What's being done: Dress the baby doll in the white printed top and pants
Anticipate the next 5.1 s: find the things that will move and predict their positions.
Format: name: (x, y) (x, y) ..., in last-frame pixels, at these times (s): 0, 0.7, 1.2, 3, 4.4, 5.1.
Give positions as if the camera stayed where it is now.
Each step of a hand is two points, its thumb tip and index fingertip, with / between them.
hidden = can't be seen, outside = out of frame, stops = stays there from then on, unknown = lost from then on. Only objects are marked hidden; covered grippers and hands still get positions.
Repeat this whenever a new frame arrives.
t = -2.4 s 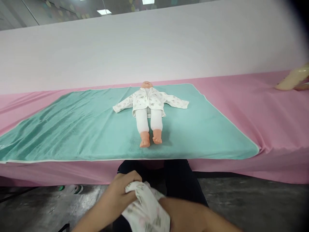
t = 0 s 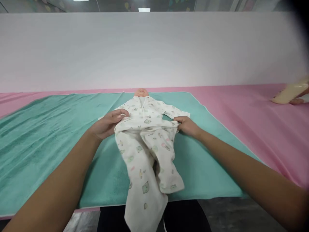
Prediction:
white printed baby pants: (147, 155) (151, 160) (149, 161) (147, 160) (149, 154) (149, 156)
left hand: (124, 117)/(129, 116) (138, 124)/(138, 114) (138, 126)/(137, 123) (135, 121)/(145, 121) (138, 119)/(145, 117) (139, 124)/(138, 108)
right hand: (177, 130)/(175, 129) (143, 127)/(146, 126) (151, 125)/(147, 122) (140, 153)/(134, 142) (142, 139)/(137, 131) (137, 129)/(146, 136)

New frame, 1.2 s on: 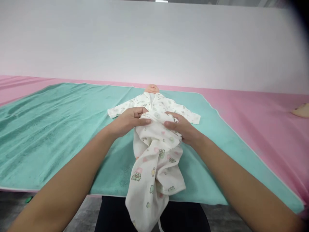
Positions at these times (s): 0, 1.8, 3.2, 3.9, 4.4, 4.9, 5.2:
white printed baby pants: (156, 158) (154, 156) (157, 151) (157, 153) (157, 153) (154, 167) (151, 174)
left hand: (151, 121)/(150, 118) (149, 116)/(158, 117) (152, 115)/(157, 113) (154, 119)/(152, 103) (149, 124)/(152, 117) (149, 177)/(139, 169) (137, 191)/(126, 185)
right hand: (165, 122)/(160, 118) (152, 149)/(145, 137) (155, 135)/(149, 127) (151, 124)/(158, 133) (152, 141)/(153, 135) (146, 159)/(146, 150) (141, 177)/(139, 156)

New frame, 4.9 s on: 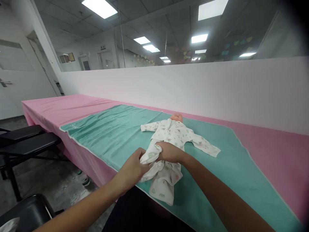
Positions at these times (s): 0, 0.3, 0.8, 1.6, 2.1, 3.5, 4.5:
white printed baby pants: (161, 171) (158, 177) (157, 174) (159, 171) (160, 169) (158, 173) (168, 158)
white printed baby top: (174, 132) (174, 132) (174, 132) (174, 132) (169, 127) (167, 125) (167, 125)
left hand: (155, 164)/(150, 159) (147, 169)/(141, 167) (145, 166)/(146, 164) (144, 157)/(150, 148) (161, 131)/(161, 130) (148, 157)/(150, 157) (164, 125)/(164, 128)
right hand: (156, 159)/(158, 154) (151, 168)/(153, 157) (149, 162)/(156, 159) (160, 149)/(160, 148) (174, 136)/(176, 138) (166, 148)/(167, 153) (179, 131)/(184, 135)

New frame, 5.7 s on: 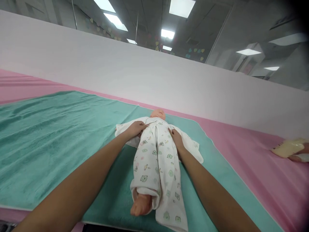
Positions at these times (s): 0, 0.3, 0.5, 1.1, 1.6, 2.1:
left hand: (150, 124)/(144, 129) (147, 136)/(146, 138) (146, 138)/(147, 137) (147, 134)/(143, 132) (148, 132)/(144, 132) (147, 131)/(145, 129)
right hand: (168, 128)/(173, 135) (170, 134)/(170, 137) (171, 138)/(170, 138) (168, 138)/(169, 136) (170, 138)/(169, 136) (172, 135)/(172, 136)

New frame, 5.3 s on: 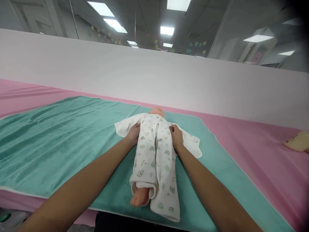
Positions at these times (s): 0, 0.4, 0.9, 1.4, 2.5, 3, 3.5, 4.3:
white printed baby pants: (156, 158) (154, 158) (155, 154) (153, 164) (160, 152) (160, 152) (161, 158) (162, 163)
baby doll: (156, 130) (155, 132) (155, 132) (155, 132) (159, 132) (161, 131) (160, 136) (157, 139)
right hand: (170, 127)/(169, 130) (168, 126)/(165, 123) (148, 190)/(155, 191) outside (166, 153)/(162, 147) (164, 146)/(163, 147) (173, 160)/(171, 155) (166, 122)/(165, 122)

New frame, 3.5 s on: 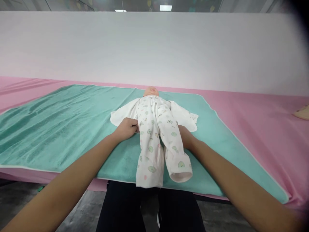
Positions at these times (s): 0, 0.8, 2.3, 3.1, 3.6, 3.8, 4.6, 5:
white printed baby pants: (157, 135) (158, 140) (156, 151) stops
white printed baby top: (153, 101) (153, 101) (150, 111) (151, 110) (152, 111) (153, 113) (151, 113) (153, 115)
baby doll: (154, 115) (153, 123) stops
left hand: (135, 128)/(137, 132) (142, 103)/(142, 104) (133, 97)/(136, 100) (152, 109)/(153, 100) (153, 108)/(159, 104) (152, 108)/(159, 108) (147, 92)/(149, 96) (150, 94)/(153, 94)
right hand: (167, 136)/(166, 133) (161, 100)/(160, 101) unknown

